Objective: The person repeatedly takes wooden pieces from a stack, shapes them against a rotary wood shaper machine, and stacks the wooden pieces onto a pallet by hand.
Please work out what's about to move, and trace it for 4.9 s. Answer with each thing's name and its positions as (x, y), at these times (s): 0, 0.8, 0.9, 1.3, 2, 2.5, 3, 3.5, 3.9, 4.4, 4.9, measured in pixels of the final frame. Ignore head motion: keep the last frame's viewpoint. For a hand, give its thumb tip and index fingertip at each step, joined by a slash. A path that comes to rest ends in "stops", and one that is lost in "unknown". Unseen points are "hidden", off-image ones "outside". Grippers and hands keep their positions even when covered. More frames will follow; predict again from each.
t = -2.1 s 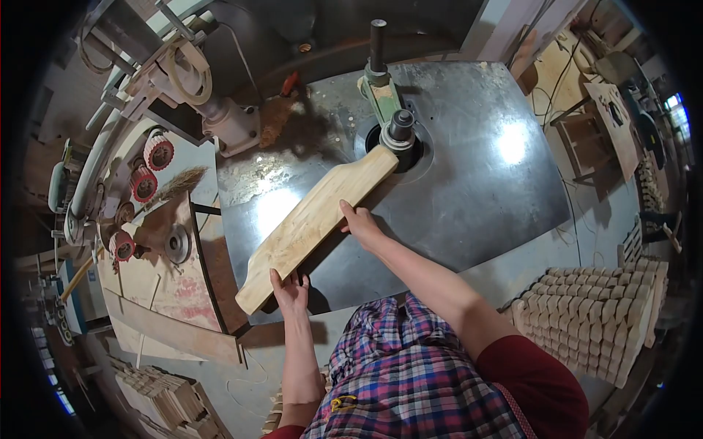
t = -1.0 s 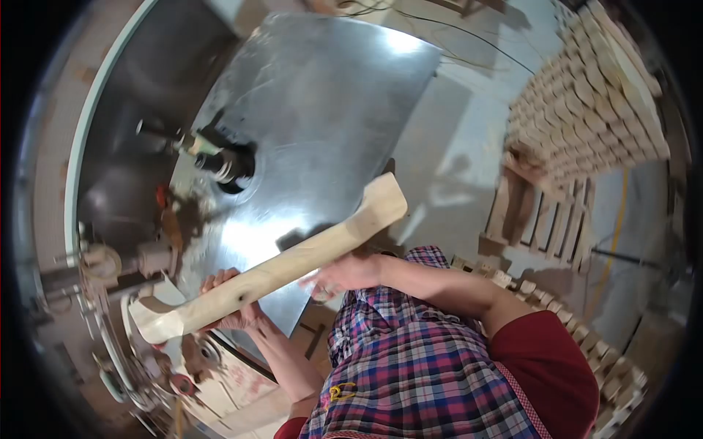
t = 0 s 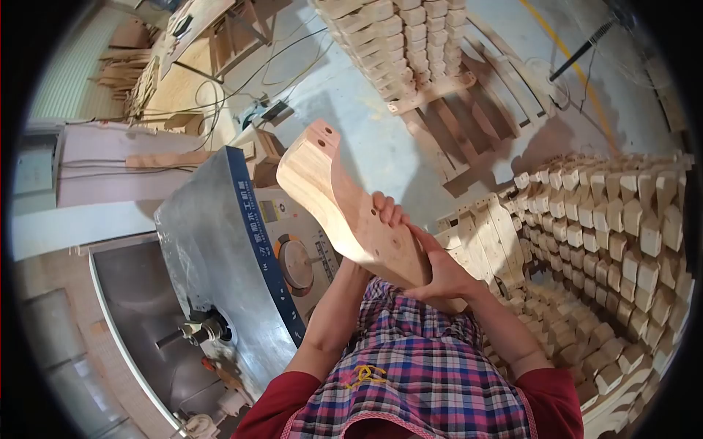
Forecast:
curved wooden piece with dark knot: (373, 236) (395, 241) (385, 240) (382, 243) (484, 240) (464, 248) (464, 248) (465, 246) stops
left hand: (342, 214)/(376, 208) (367, 170)/(354, 152) (355, 169)/(345, 154) (332, 172)/(344, 151) (420, 241)/(415, 236) (411, 249)/(406, 244) (408, 250)/(405, 246) (403, 249)/(400, 247) (405, 257)/(405, 253) (382, 240)/(388, 233) (332, 158)/(338, 152)
right hand: (406, 298)/(409, 229) (412, 297)/(422, 244) (411, 296)/(416, 245) (433, 292)/(409, 251) (457, 265)/(470, 254) (446, 257)/(460, 245) (452, 258)/(463, 247) (450, 263)/(465, 262) (452, 286)/(458, 286) (435, 189)/(439, 193) outside

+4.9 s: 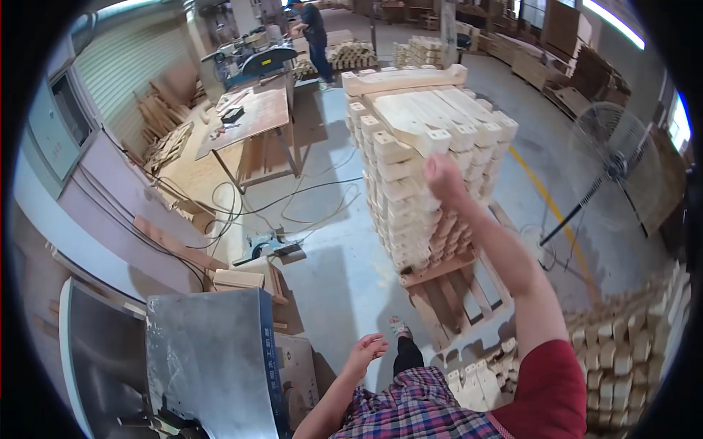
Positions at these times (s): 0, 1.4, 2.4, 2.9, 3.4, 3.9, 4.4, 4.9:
curved wooden piece: (404, 78) (369, 152) (225, 332) (209, 370) (196, 377) (204, 382) (209, 385) (199, 384)
left hand: (380, 344)/(384, 338) (369, 106)/(370, 106) (203, 358)/(213, 350) (189, 388)/(197, 381) (187, 389)/(194, 384) (194, 392)/(202, 388) (198, 397)/(208, 393) (190, 392)/(199, 384)
right hand: (426, 168)/(426, 164) (397, 74)/(380, 80) (270, 311)/(222, 305) (229, 338)/(203, 338) (209, 335)/(188, 340) (214, 335)/(193, 342) (214, 336)/(195, 345) (188, 323)/(177, 338)

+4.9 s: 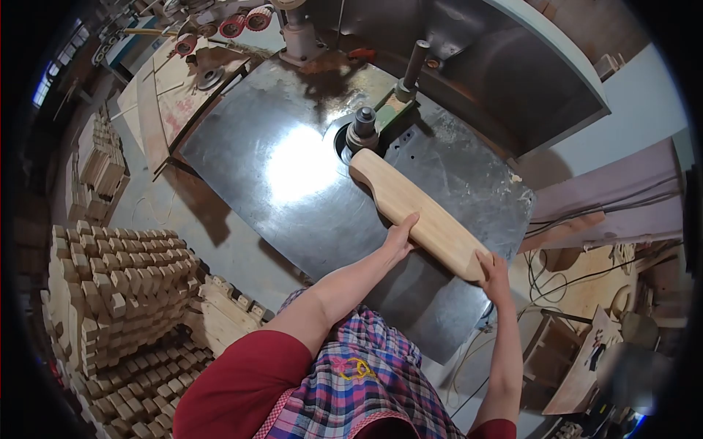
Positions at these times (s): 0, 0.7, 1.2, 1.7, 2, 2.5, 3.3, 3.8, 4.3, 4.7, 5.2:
curved wooden piece: (417, 214) (392, 199) (334, 183) (269, 142) (260, 134) (263, 121) (251, 110) (251, 133) (351, 224) (402, 230) (398, 217)
left hand: (414, 214)/(417, 221) (377, 191)/(377, 211) (298, 167)/(307, 177) (235, 138)/(245, 145) (225, 131)/(234, 139) (226, 123)/(236, 132) (205, 118)/(209, 109) (240, 142)/(238, 157) (367, 254)/(369, 264) (402, 237)/(402, 251) (398, 224)/(391, 242)
right hand: (480, 279)/(478, 253) (454, 257)/(451, 232) (360, 203)/(345, 216) (292, 154)/(288, 165) (275, 141)/(273, 154) (279, 120)/(281, 136) (241, 120)/(244, 125) (241, 156)/(257, 160) (391, 314)/(406, 282) (436, 324)/(449, 294) (438, 307)/(449, 278)

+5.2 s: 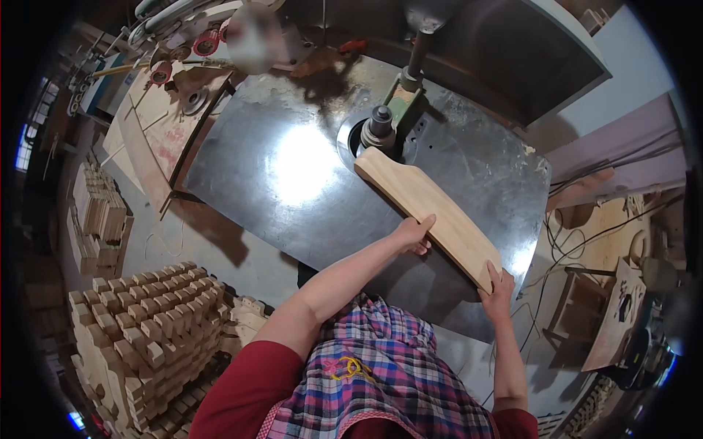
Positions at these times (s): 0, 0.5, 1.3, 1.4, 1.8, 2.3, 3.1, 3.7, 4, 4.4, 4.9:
curved wooden piece: (431, 213) (417, 198) (303, 160) (295, 153) (266, 147) (258, 133) (240, 174) (293, 430) outside (257, 394) (236, 351)
left hand: (433, 220)/(428, 238) (406, 208)/(405, 221) (265, 167)/(273, 171) (256, 166)/(264, 170) (231, 164)/(238, 166) (223, 150)/(231, 153) (169, 138)/(186, 127) (319, 383)/(324, 382) (309, 425)/(308, 426) (279, 393)/(285, 389) (297, 349)/(300, 344)
right hand: (482, 293)/(490, 264) (468, 276)/(472, 248) (346, 175)/(338, 190) (338, 167)/(332, 183) (303, 158)/(301, 175) (290, 140)/(292, 156) (239, 197)/(236, 187) (278, 405)/(299, 412) (267, 419)/(302, 425) (261, 376)/(258, 383) (246, 346)/(232, 348)

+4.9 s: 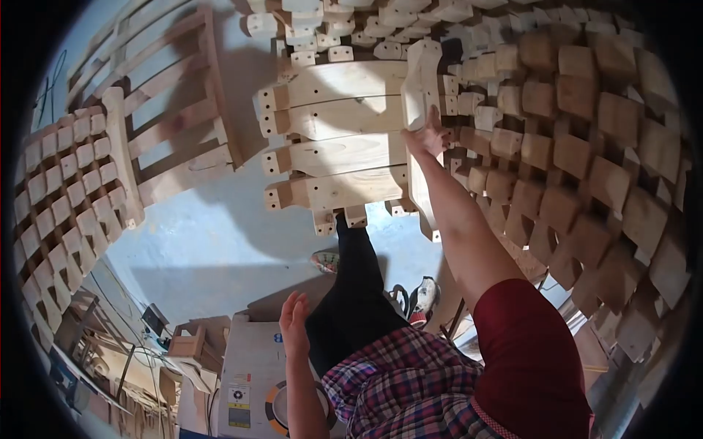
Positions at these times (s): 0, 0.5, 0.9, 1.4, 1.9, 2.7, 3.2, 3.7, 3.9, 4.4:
curved wooden piece: (423, 132) (417, 122) (416, 125) (414, 147) (414, 147) hidden hidden hidden hidden hidden
left hand: (296, 308)/(296, 298) (298, 305)/(298, 296) (302, 312)/(303, 303) (322, 406)/(323, 386) outside unknown
right hand: (401, 135)/(430, 111) (399, 116)/(427, 93) (396, 114)/(424, 87) (384, 235)/(380, 187) outside/(181, 422) unknown

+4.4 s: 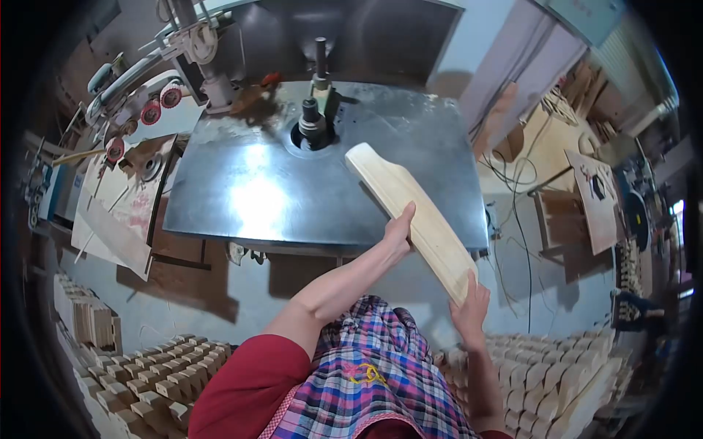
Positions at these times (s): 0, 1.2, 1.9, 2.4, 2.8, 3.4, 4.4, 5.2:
curved wooden piece: (418, 217) (394, 146) (382, 151) (365, 145) (336, 164) (255, 156) (229, 151) (222, 148)
left hand: (416, 201)/(421, 208) (387, 143)/(386, 150) (379, 149)/(381, 160) (361, 144)/(368, 163) (302, 167)/(309, 174) (217, 181)/(225, 184) (189, 180)/(199, 187) (190, 175)/(196, 178)
right hand: (453, 304)/(470, 273) (451, 201)/(445, 172) (452, 189)/(440, 163) (437, 175)/(423, 150) (379, 195)/(381, 196) (279, 150)/(277, 165) (241, 148)/(242, 163) (220, 156)/(226, 164)

